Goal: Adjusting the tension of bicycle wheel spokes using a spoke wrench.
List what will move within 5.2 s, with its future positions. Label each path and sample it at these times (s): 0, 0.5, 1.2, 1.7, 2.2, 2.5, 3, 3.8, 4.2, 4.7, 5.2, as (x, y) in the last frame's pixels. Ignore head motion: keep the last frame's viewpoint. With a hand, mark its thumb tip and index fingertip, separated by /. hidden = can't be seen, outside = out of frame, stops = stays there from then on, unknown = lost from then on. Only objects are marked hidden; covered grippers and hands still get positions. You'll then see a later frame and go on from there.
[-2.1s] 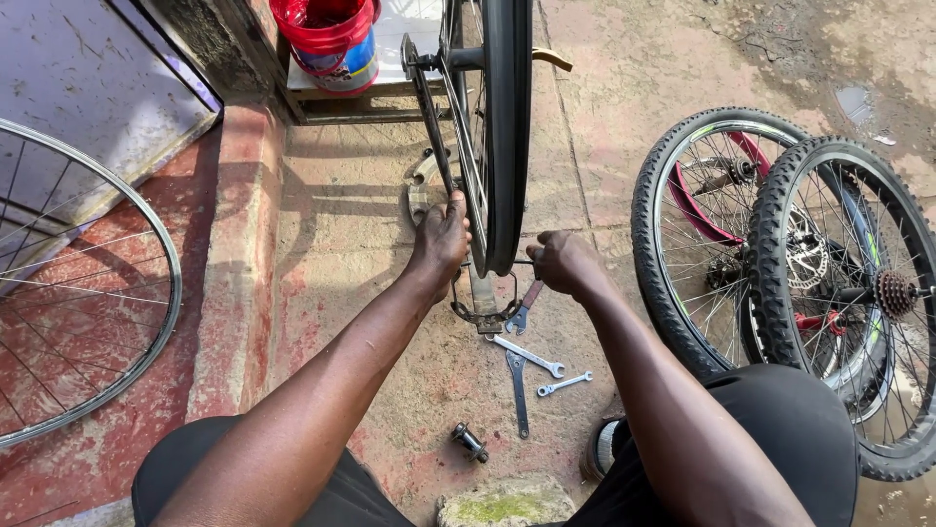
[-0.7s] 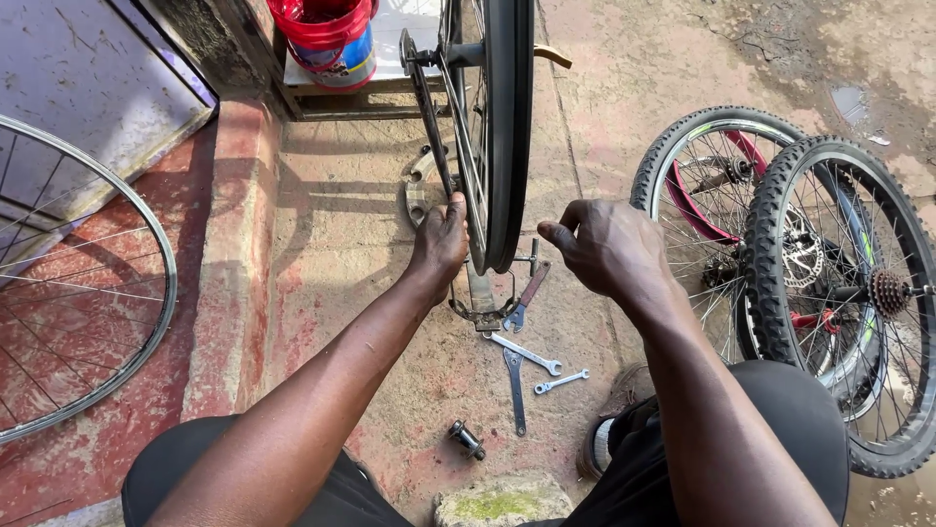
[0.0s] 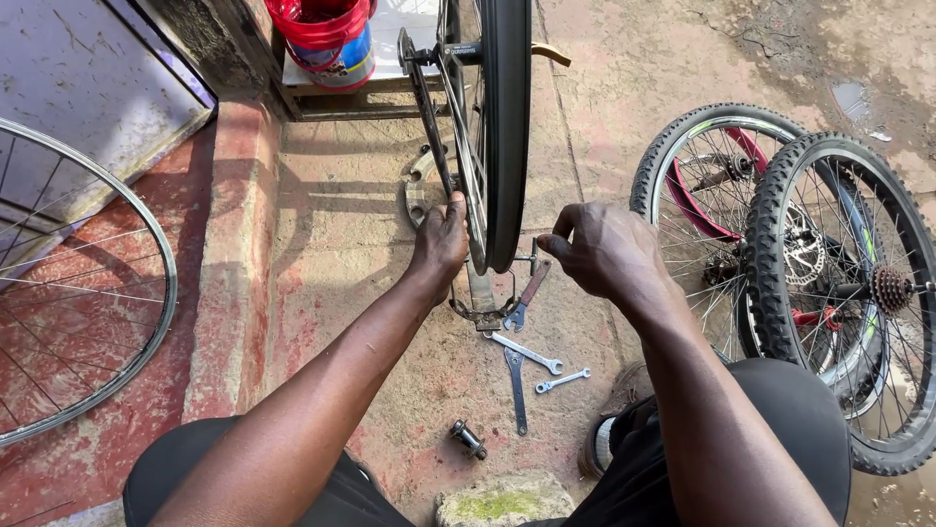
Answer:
left hand: (463, 187)/(478, 227) (461, 189)/(477, 226) (457, 187)/(474, 214) (446, 157)/(474, 141) (459, 161)/(492, 128) (451, 163)/(490, 147) (433, 177)/(447, 174) (435, 164)/(465, 179) (473, 189)/(470, 202) (469, 193)/(472, 213) (477, 224)/(467, 221)
right hand: (543, 241)/(556, 246) (534, 292)/(558, 288) (541, 269)/(564, 266) (540, 266)/(563, 265) (536, 262)/(558, 264) (535, 265)/(557, 266) (539, 265)/(558, 266) (537, 263)/(555, 263) (537, 265)/(554, 266) (519, 257)/(520, 233) (499, 229)/(486, 229)

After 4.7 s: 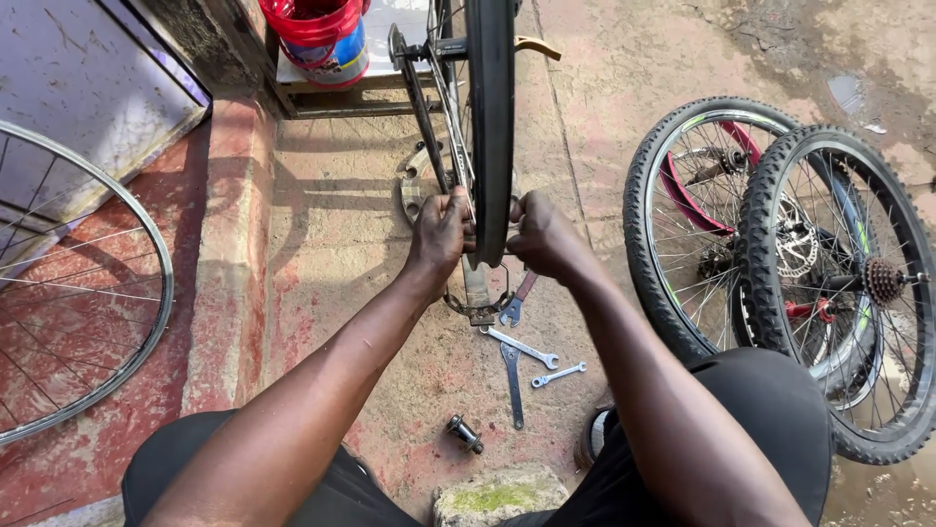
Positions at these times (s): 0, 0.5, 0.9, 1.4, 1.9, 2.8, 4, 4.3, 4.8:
bicycle wheel with smooth black tire: (483, 100) (477, 100) (487, 95) (500, 84) (515, 98) (509, 94) (507, 116) stops
small metal spoke wrench: hidden hidden hidden (486, 232) (469, 240) (470, 235) stops
left hand: (460, 186)/(465, 206) (470, 217)/(461, 215) (484, 221)/(467, 222) (484, 215)/(468, 223) (481, 222)/(483, 231) (471, 218)/(475, 235) (472, 220)/(473, 234) (475, 216)/(477, 226) (483, 217)/(473, 222)
right hand: (512, 249)/(513, 226) (491, 222)/(478, 222) (466, 234)/(467, 228) (469, 227)/(478, 223) (458, 227)/(461, 224) (458, 228)/(472, 220) (463, 221)/(460, 222) (461, 225)/(470, 220) (454, 227)/(467, 233)

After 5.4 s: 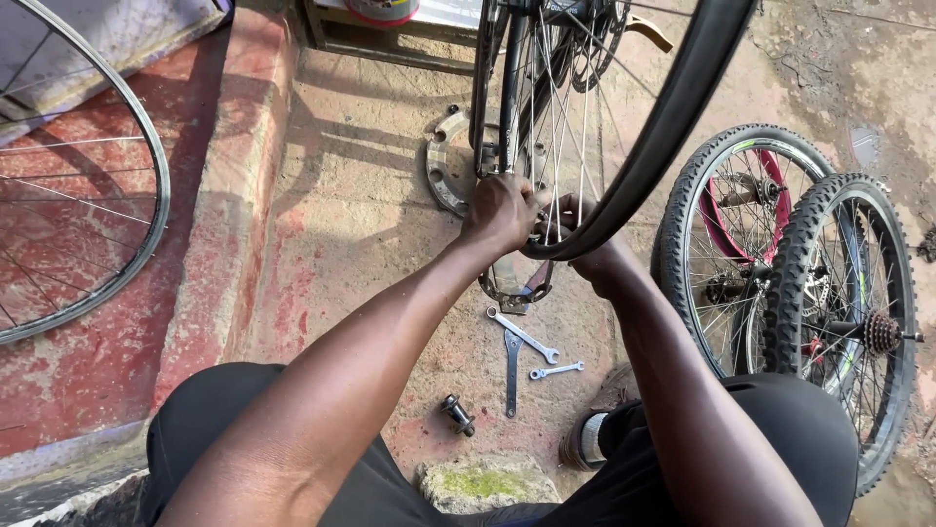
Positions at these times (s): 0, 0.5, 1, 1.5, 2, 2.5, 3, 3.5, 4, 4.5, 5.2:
left hand: (537, 201)/(520, 217) (522, 195)/(525, 204) (531, 197)/(528, 210) (530, 202)/(534, 214) (523, 207)/(525, 221) (531, 210)/(536, 210) (533, 206)/(539, 211) (528, 214)/(540, 217) (531, 218)/(531, 212) (526, 206)/(535, 213) (541, 222)/(531, 215)
right hand: (551, 211)/(557, 204) (541, 212)/(543, 198) (537, 208)/(538, 208) (533, 210)/(536, 212) (525, 220)/(527, 218) (530, 211)/(532, 205) (530, 218)/(544, 210) (527, 216)/(539, 211) (540, 222)/(545, 209) (531, 230)/(536, 213) (534, 219)/(530, 210)

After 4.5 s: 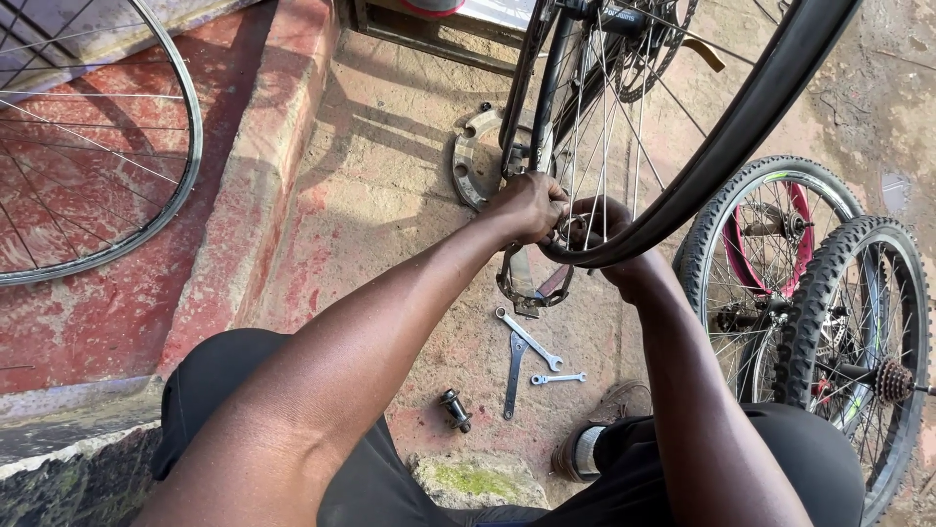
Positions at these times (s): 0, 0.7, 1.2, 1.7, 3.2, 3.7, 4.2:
left hand: (560, 207)/(568, 216) (571, 226)/(560, 218) (567, 220)/(557, 229) (559, 215)/(564, 220) (561, 201)/(559, 191) (584, 185)/(567, 201) (580, 193)/(560, 206)
right hand: (563, 231)/(569, 215) (571, 221)/(567, 211) (570, 222)/(571, 214) (573, 222)/(577, 211) (576, 216)/(583, 202) (569, 212)/(571, 210) (565, 216)/(570, 211)

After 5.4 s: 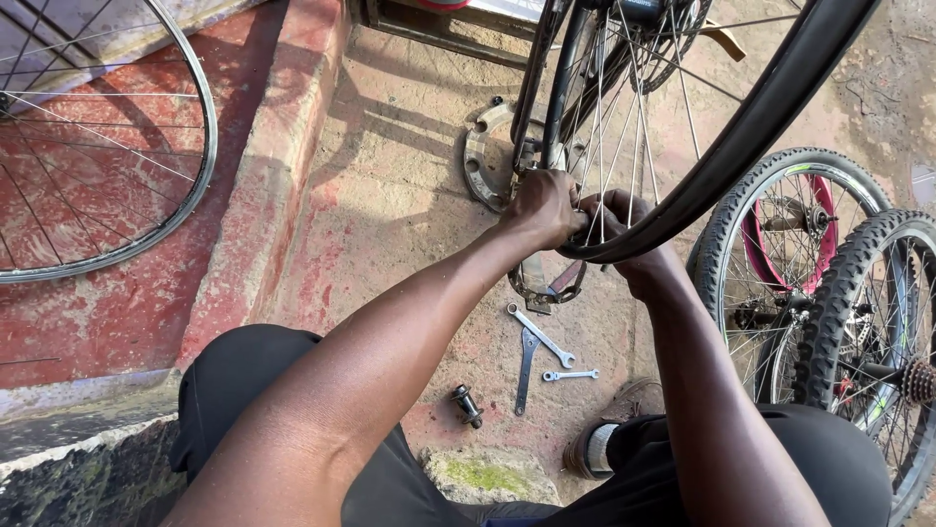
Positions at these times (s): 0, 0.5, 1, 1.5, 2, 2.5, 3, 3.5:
small metal spoke wrench: hidden (581, 219) (591, 221) (601, 223) (595, 222) (584, 225) (585, 224) (612, 205)
left hand: (581, 216)/(564, 215) (582, 235)/(581, 213) (582, 219)/(566, 213) (564, 156)/(563, 186) (590, 204)/(574, 197) (587, 194)/(570, 200) (586, 191)/(573, 199) (585, 204)/(570, 206)
right hand: (589, 201)/(581, 205) (572, 218)/(579, 216) (586, 220)/(591, 212) (596, 219)/(593, 213) (583, 217)/(594, 211) (607, 222)/(611, 217) (590, 223)/(593, 218) (626, 187)/(628, 185)

